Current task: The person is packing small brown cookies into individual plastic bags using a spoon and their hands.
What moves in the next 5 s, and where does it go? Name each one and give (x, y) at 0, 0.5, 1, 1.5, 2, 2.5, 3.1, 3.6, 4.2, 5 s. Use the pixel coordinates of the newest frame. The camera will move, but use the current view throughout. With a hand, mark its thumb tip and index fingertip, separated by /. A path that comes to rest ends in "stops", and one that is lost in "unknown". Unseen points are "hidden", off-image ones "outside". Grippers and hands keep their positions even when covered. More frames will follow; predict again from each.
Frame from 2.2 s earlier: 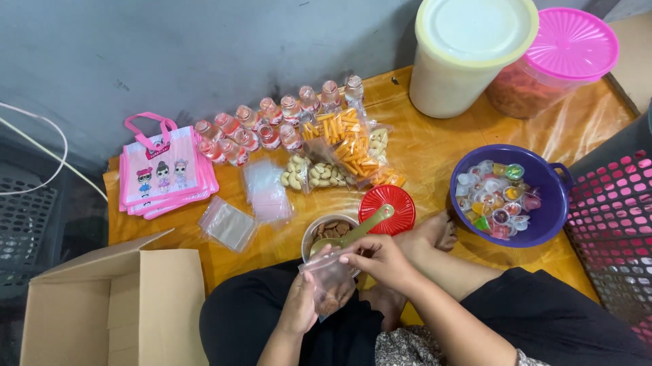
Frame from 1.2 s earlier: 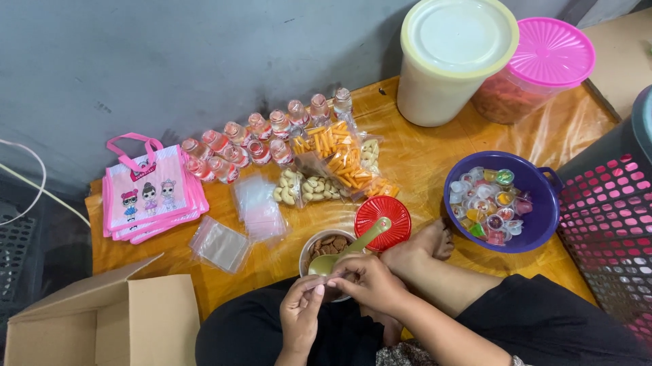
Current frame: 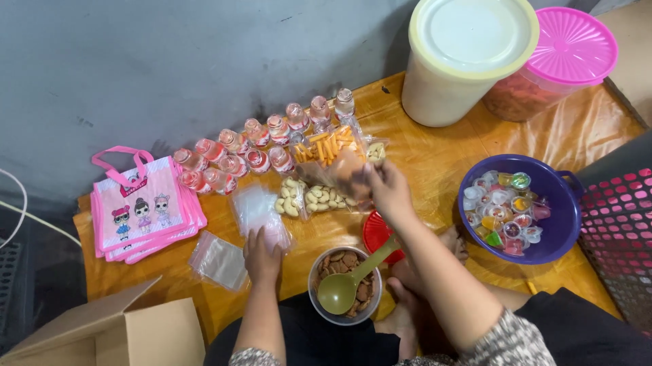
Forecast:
olive green plastic spoon: (357, 276) (357, 276) (357, 276) (357, 276) (357, 276) (357, 276) (358, 286) (373, 313) (359, 317) (359, 321)
small clear plastic bag: hidden (253, 220) (337, 262) (337, 298) (356, 342) (318, 332) (278, 304) (290, 303) (295, 308) (296, 311)
left hand: (277, 245)/(263, 229) (255, 235)/(255, 232) (335, 299)/(328, 280) (333, 328)/(322, 319) (373, 354)/(355, 309) (336, 357)/(326, 304) (284, 290)/(271, 281) (299, 302)/(284, 280) (308, 304)/(292, 280) (308, 307)/(294, 282)
right hand: (369, 166)/(367, 169) (403, 171)/(400, 163) (344, 310)/(341, 294) (374, 309)/(368, 303) (389, 331)/(382, 309) (383, 324)/(367, 310) (365, 275)/(365, 269) (382, 325)/(379, 314) (367, 339)/(362, 329) (367, 343)/(362, 332)

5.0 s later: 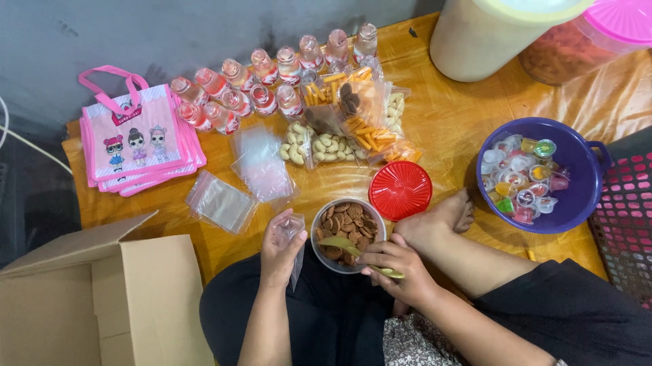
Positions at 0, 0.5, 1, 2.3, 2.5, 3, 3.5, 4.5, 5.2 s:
olive green plastic spoon: (357, 252) (362, 248) (373, 236) (390, 254) (404, 245) (382, 239) (380, 235) (404, 224) (395, 232)
small clear plastic bag: (292, 240) (328, 274) (302, 249) (311, 253) (302, 249) (292, 243) (294, 243) (307, 245) (304, 243)
left hand: (305, 236)/(292, 212) (335, 296)/(332, 260) (321, 265)/(304, 230) (333, 260)/(298, 229) (327, 257)/(297, 227) (316, 243)/(288, 223) (317, 245)/(291, 224) (330, 249)/(302, 226) (329, 248)/(301, 224)
right hand: (363, 273)/(359, 263) (370, 262)/(368, 252) (378, 234)/(372, 234) (381, 278)/(374, 269) (389, 269)/(385, 256) (370, 260)/(366, 249) (365, 253)/(362, 241) (415, 217)/(398, 219) (386, 234)/(379, 228)

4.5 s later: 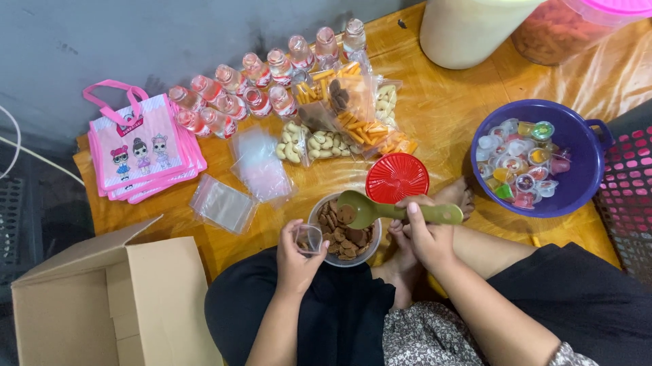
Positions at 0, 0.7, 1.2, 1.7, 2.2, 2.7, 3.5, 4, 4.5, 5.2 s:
olive green plastic spoon: (389, 211) (377, 218) (377, 213) (367, 224) (364, 231) (356, 236) (356, 237) (358, 232) (360, 228) (366, 234)
small clear plastic bag: (308, 240) (305, 238) (306, 240) (305, 239) (317, 250) (306, 248) (333, 262) (344, 265) (345, 263) (290, 247)
left hand: (330, 243)/(302, 221) (330, 242)/(301, 220) (331, 244)/(303, 221) (329, 244)/(303, 222) (335, 259)/(319, 232) (326, 255)/(308, 231) (341, 274)/(333, 244) (346, 273)/(337, 240) (346, 270)/(332, 235) (309, 253)/(287, 226)
right hand: (410, 207)/(394, 210) (382, 225)/(375, 219) (386, 212)/(380, 209) (370, 232)/(362, 229) (368, 241)/(360, 236) (361, 252)/(353, 246) (364, 254)/(359, 246) (364, 253)/(358, 242) (366, 246)/(361, 236) (379, 227)/(372, 228)

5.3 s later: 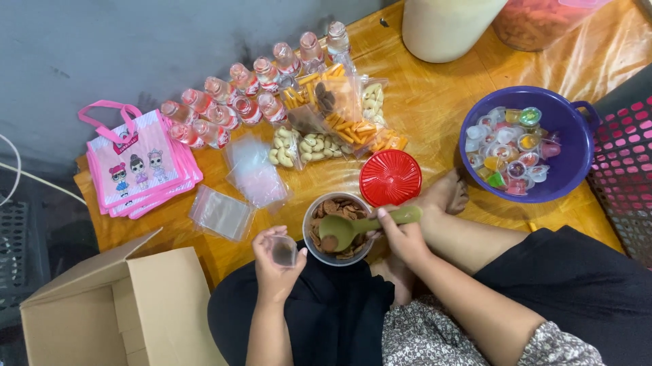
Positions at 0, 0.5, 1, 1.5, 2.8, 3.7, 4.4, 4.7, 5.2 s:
olive green plastic spoon: (365, 225) (331, 257) (345, 231) (362, 220) (351, 220) stops
small clear plastic bag: (283, 251) (296, 248) (289, 250) (289, 249) (327, 280) outside (312, 308) (315, 303) (305, 300)
left hand: (303, 253)/(273, 231) (319, 249)/(285, 228) (308, 249)/(281, 229) (309, 251)/(282, 229) (308, 261)/(324, 249) (317, 338)/(326, 331) (309, 292)/(313, 290) (316, 296)/(317, 291) (288, 295)/(298, 296)
right hand: (381, 213)/(371, 217) (343, 284)/(334, 275) (348, 238)/(340, 231) (376, 211)/(365, 213) (350, 264)/(345, 241) outside (322, 304)/(319, 302) (321, 305)/(319, 297) (329, 287)/(335, 284)

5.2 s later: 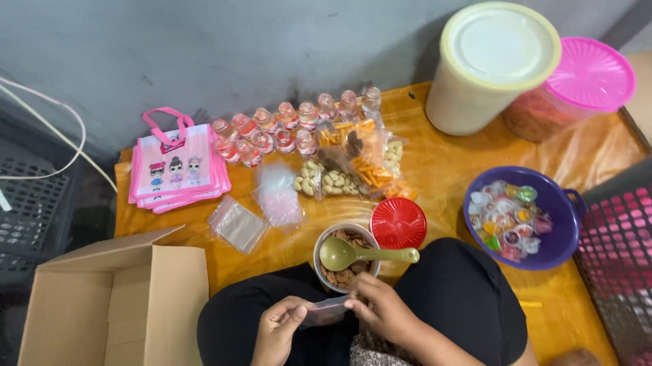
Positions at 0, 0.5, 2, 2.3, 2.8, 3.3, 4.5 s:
small clear plastic bag: (327, 311) (319, 164) (337, 158) stops
small clear plastic bag: hidden hidden (322, 301) (335, 302) (345, 306) (327, 292) (306, 293)
left hand: (303, 310)/(312, 312) (277, 218)/(263, 214) (345, 318)/(330, 304) (331, 310)/(332, 307) (360, 335)/(338, 272) (345, 295)/(325, 270) (313, 287)/(307, 262)
right hand: (348, 304)/(353, 303) (331, 165)/(331, 170) (338, 303)/(344, 303) (340, 305)/(339, 302) (351, 304)/(350, 302) (341, 302)/(337, 284) (379, 257)/(378, 242)

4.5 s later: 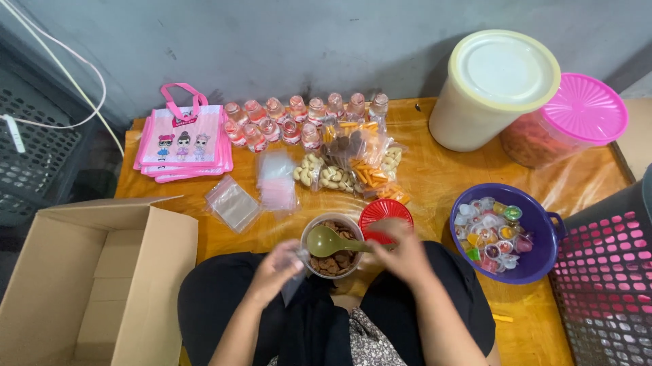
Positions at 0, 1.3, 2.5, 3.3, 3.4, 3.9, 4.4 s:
olive green plastic spoon: (348, 244) (358, 244) (363, 243) (359, 231) (361, 233) (376, 234) (361, 241)
small clear plastic bag: (293, 270) (288, 262) (290, 263) (292, 263) (293, 261) (304, 255) (302, 251)
left hand: (301, 265)/(299, 243) (296, 247)/(289, 238) (299, 250)/(293, 241) (302, 253)/(293, 239) (305, 254)/(291, 234) (321, 263)/(301, 239) (318, 256)/(298, 235)
right hand: (369, 245)/(370, 232) (357, 249)/(353, 244) (361, 247)/(356, 242) (367, 225)/(360, 225) (378, 222)/(365, 224) (398, 224)/(380, 225) (360, 241)/(358, 236)

